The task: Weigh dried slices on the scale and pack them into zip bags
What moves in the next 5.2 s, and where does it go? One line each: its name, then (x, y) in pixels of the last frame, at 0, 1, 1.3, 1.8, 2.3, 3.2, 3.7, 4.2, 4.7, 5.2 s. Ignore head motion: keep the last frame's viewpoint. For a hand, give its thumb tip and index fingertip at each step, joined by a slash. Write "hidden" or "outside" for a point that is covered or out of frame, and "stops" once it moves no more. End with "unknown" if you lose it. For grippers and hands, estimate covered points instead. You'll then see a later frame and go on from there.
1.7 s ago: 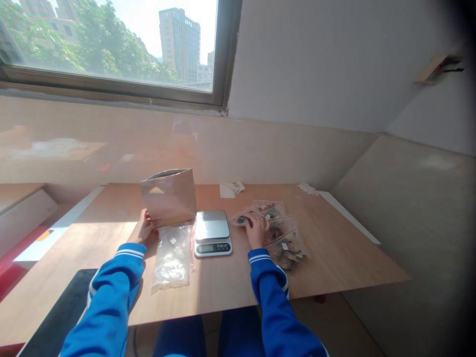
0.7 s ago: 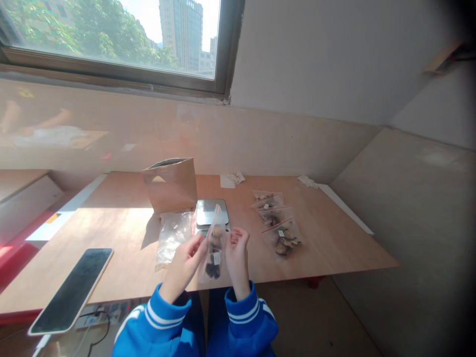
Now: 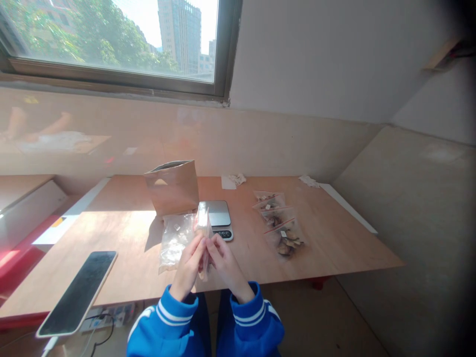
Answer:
clear zip bag with red seal: (203, 241) (213, 235) (206, 239) (187, 235) (189, 232) (191, 229) (190, 231) (190, 233) stops
handful of dried slices: hidden hidden hidden hidden hidden (191, 229) (193, 220) (195, 211) (192, 185) (172, 156)
left hand: (206, 240)/(211, 247) (188, 234)/(185, 251) (185, 235)/(198, 242) (176, 226)/(194, 225) unknown
right hand: (208, 241)/(210, 252) (234, 227)/(237, 243) (228, 239)/(226, 251) (216, 235)/(214, 235) (185, 230)/(181, 231) (186, 232)/(188, 227) unknown

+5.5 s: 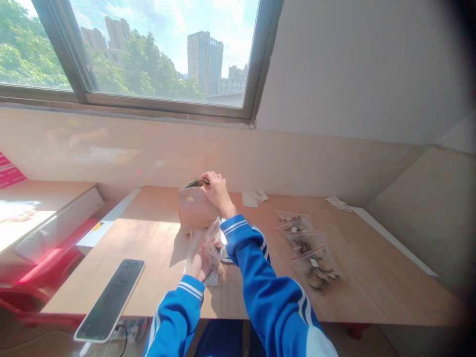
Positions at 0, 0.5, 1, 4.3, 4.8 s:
handful of dried slices: (203, 181) (206, 195) hidden hidden hidden
left hand: (207, 240)/(215, 240) (208, 240)/(216, 242) (208, 239)/(220, 241) (216, 252)/(213, 233) (214, 260)/(214, 230)
right hand: (205, 186)/(202, 180) (206, 199)/(203, 193) (206, 200)/(202, 200) (224, 242)/(222, 241) (216, 259)/(211, 255)

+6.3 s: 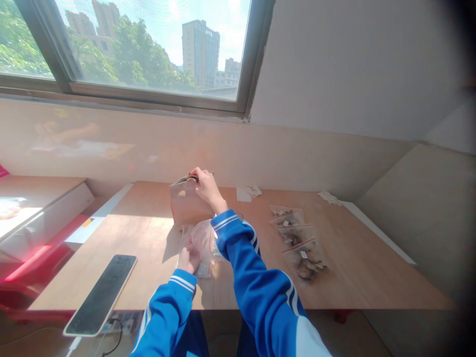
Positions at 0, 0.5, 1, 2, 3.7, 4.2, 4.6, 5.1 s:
clear zip bag with red seal: (202, 243) (201, 242) (201, 241) (206, 242) (210, 254) (202, 259) (199, 250) (202, 251)
brown kraft paper pouch: (190, 201) (191, 209) (192, 211) (195, 208) stops
handful of dried slices: (193, 178) (192, 193) (193, 199) hidden hidden hidden hidden hidden
right hand: (196, 180)/(190, 178) (195, 197)/(188, 197) (191, 204)/(187, 202) (218, 224)/(218, 221) (229, 246)/(222, 248) (207, 263)/(210, 253) (267, 250)/(263, 248) (294, 261)/(304, 256)

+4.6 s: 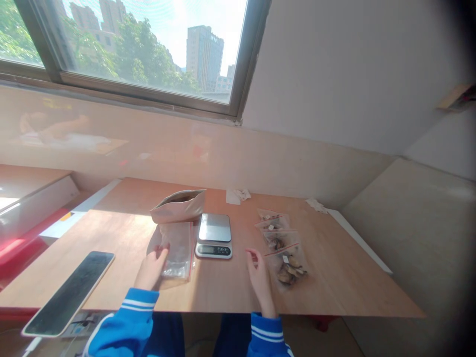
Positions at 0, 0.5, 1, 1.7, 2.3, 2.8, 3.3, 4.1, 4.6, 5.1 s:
clear zip bag with red seal: (288, 267) (288, 263) (289, 260) (289, 253) (281, 242) (203, 237) (196, 256) (197, 259) (197, 262) (193, 252)
brown kraft paper pouch: (179, 207) (179, 207) (179, 207) (179, 199) stops
left hand: (170, 247)/(167, 251) (169, 252)/(163, 235) (180, 258)/(182, 242) (170, 225)/(165, 211) (174, 245)/(171, 237) (189, 240)/(194, 244) (196, 251)/(197, 262) (202, 249)/(196, 270) (201, 247)/(195, 267) (200, 252)/(187, 269)
right hand: (249, 253)/(246, 252) (275, 266)/(285, 261) (279, 267)/(284, 260) (290, 262)/(292, 258) (285, 251)/(283, 246) (217, 244)/(211, 237) (197, 255)/(198, 266) (198, 260)/(198, 268) (199, 255)/(198, 271) (203, 254)/(208, 267)

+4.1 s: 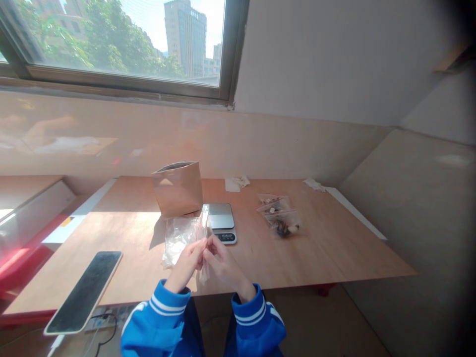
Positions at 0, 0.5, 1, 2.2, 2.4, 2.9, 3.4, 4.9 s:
clear zip bag with red seal: (203, 248) (203, 251) (199, 242) (194, 243) (192, 243) (192, 247) (190, 249) (185, 243)
left hand: (207, 238)/(203, 259) (205, 237)/(202, 255) (205, 241)/(194, 258) (184, 233)/(192, 227) (182, 234)/(189, 227) (188, 234)/(192, 228) (190, 239)/(191, 235) (174, 231)/(185, 233)
right hand: (204, 249)/(205, 256) (204, 244)/(206, 259) (208, 243)/(214, 255) (212, 236)/(202, 237) (209, 235)/(209, 230) (206, 240)/(199, 247) (193, 249)/(193, 237) (194, 235)/(197, 231)

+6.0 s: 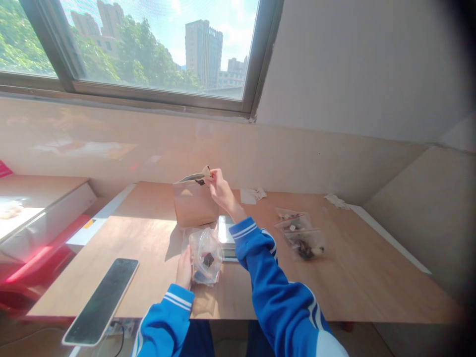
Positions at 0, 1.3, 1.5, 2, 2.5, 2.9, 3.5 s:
handful of dried slices: (205, 176) (198, 184) (199, 187) hidden hidden hidden hidden
left hand: (193, 244)/(200, 246) (192, 244)/(200, 247) (193, 245)/(199, 247) (192, 244)/(195, 242) (185, 246)/(193, 238) (195, 255)/(193, 236) (197, 250)/(192, 233)
right hand: (208, 179)/(209, 175) (204, 185)/(200, 185) (206, 188)/(199, 188) (207, 236)/(197, 241) unknown

